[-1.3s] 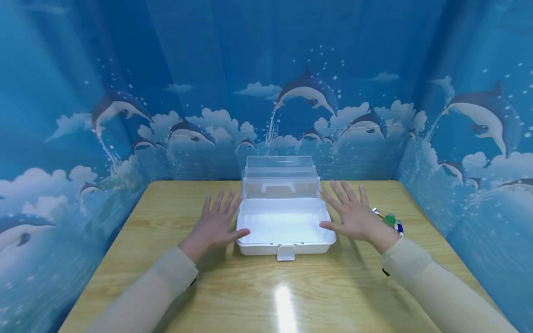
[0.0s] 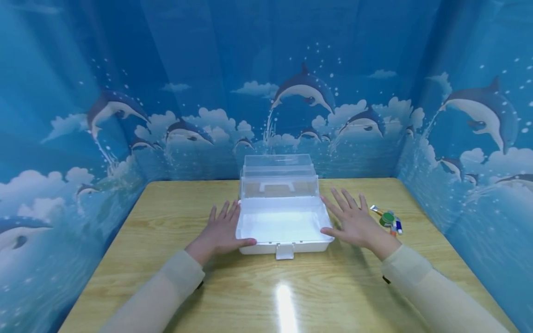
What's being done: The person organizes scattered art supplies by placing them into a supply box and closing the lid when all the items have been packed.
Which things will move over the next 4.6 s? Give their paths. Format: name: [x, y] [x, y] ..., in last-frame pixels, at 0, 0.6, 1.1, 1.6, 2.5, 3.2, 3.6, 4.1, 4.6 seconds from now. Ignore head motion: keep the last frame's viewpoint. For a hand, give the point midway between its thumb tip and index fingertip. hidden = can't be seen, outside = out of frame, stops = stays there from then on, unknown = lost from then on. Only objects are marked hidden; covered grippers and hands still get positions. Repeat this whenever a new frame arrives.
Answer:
right hand: [322, 213] [329, 214] [337, 207] [346, 200] [359, 198] [365, 207] [367, 214] [369, 218] [368, 218]

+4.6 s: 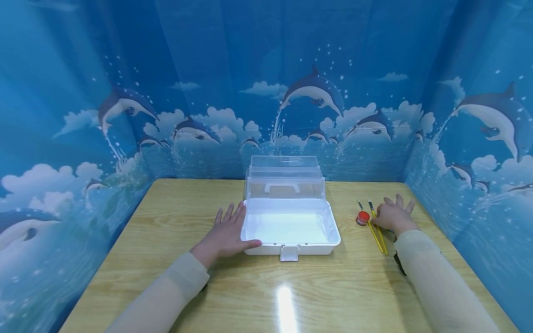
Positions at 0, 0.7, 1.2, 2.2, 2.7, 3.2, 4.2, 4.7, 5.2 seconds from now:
yellow flat-tipped paintbrush: [378, 227] [380, 224] [382, 217] [377, 199] [366, 193] [347, 191] [306, 199] [293, 212] [288, 223]
right hand: [374, 222] [377, 220] [379, 215] [377, 200] [365, 195] [348, 193] [307, 201] [294, 213] [289, 227]

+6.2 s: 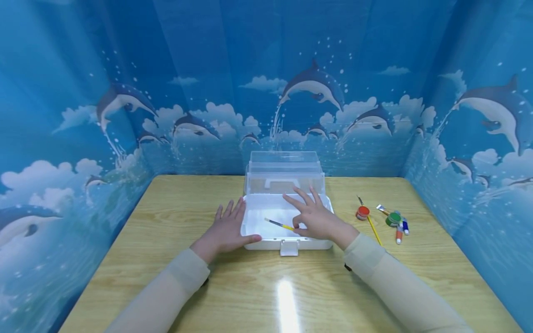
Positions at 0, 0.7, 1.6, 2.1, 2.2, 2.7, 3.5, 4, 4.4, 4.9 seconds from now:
right hand: [295, 232] [294, 235] [299, 233] [302, 229] [303, 228] [311, 224] [336, 213] [348, 215] [356, 215] [365, 213]

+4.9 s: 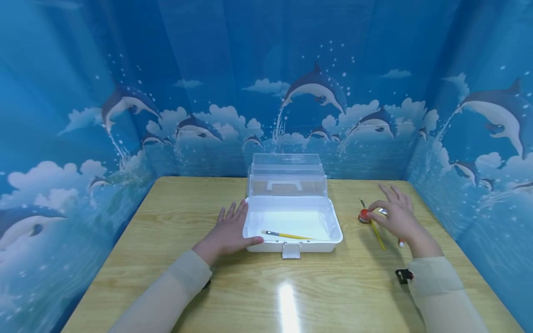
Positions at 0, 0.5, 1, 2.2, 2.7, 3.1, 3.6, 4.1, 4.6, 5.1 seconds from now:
yellow fine-tipped paintbrush: [373, 225] [373, 225] [373, 225] [374, 225] [374, 225] [377, 225] [380, 220] [378, 210] [371, 206] [362, 203]
right hand: [368, 215] [372, 215] [374, 217] [373, 226] [375, 226] [374, 225] [377, 218] [378, 212] [370, 206] [362, 203]

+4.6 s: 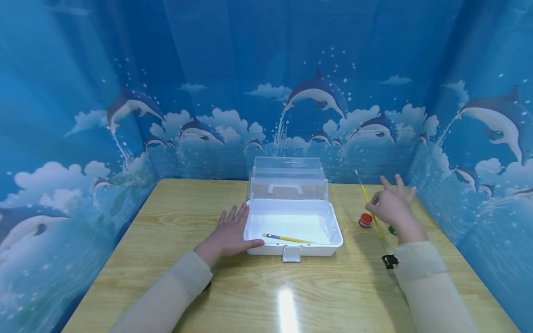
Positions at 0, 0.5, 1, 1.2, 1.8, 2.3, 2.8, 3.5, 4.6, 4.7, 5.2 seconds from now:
yellow fine-tipped paintbrush: [371, 209] [363, 207] [355, 200] [350, 197] [331, 190] [312, 194] [300, 202] [296, 214] [294, 226] stops
right hand: [370, 210] [362, 207] [354, 202] [351, 199] [333, 194] [316, 201] [304, 209] [300, 218] [302, 231] stops

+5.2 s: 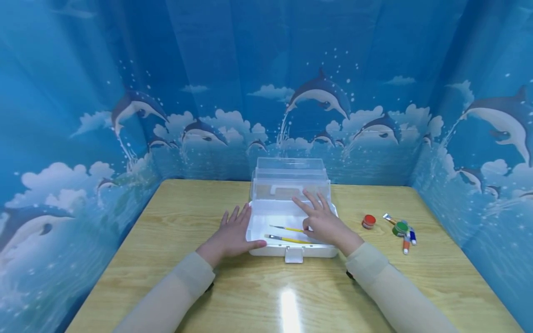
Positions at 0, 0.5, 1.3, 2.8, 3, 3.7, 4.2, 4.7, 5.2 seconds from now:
right hand: [305, 234] [306, 234] [310, 232] [349, 217] [353, 215] [367, 205] [375, 211] [381, 215] [385, 217]

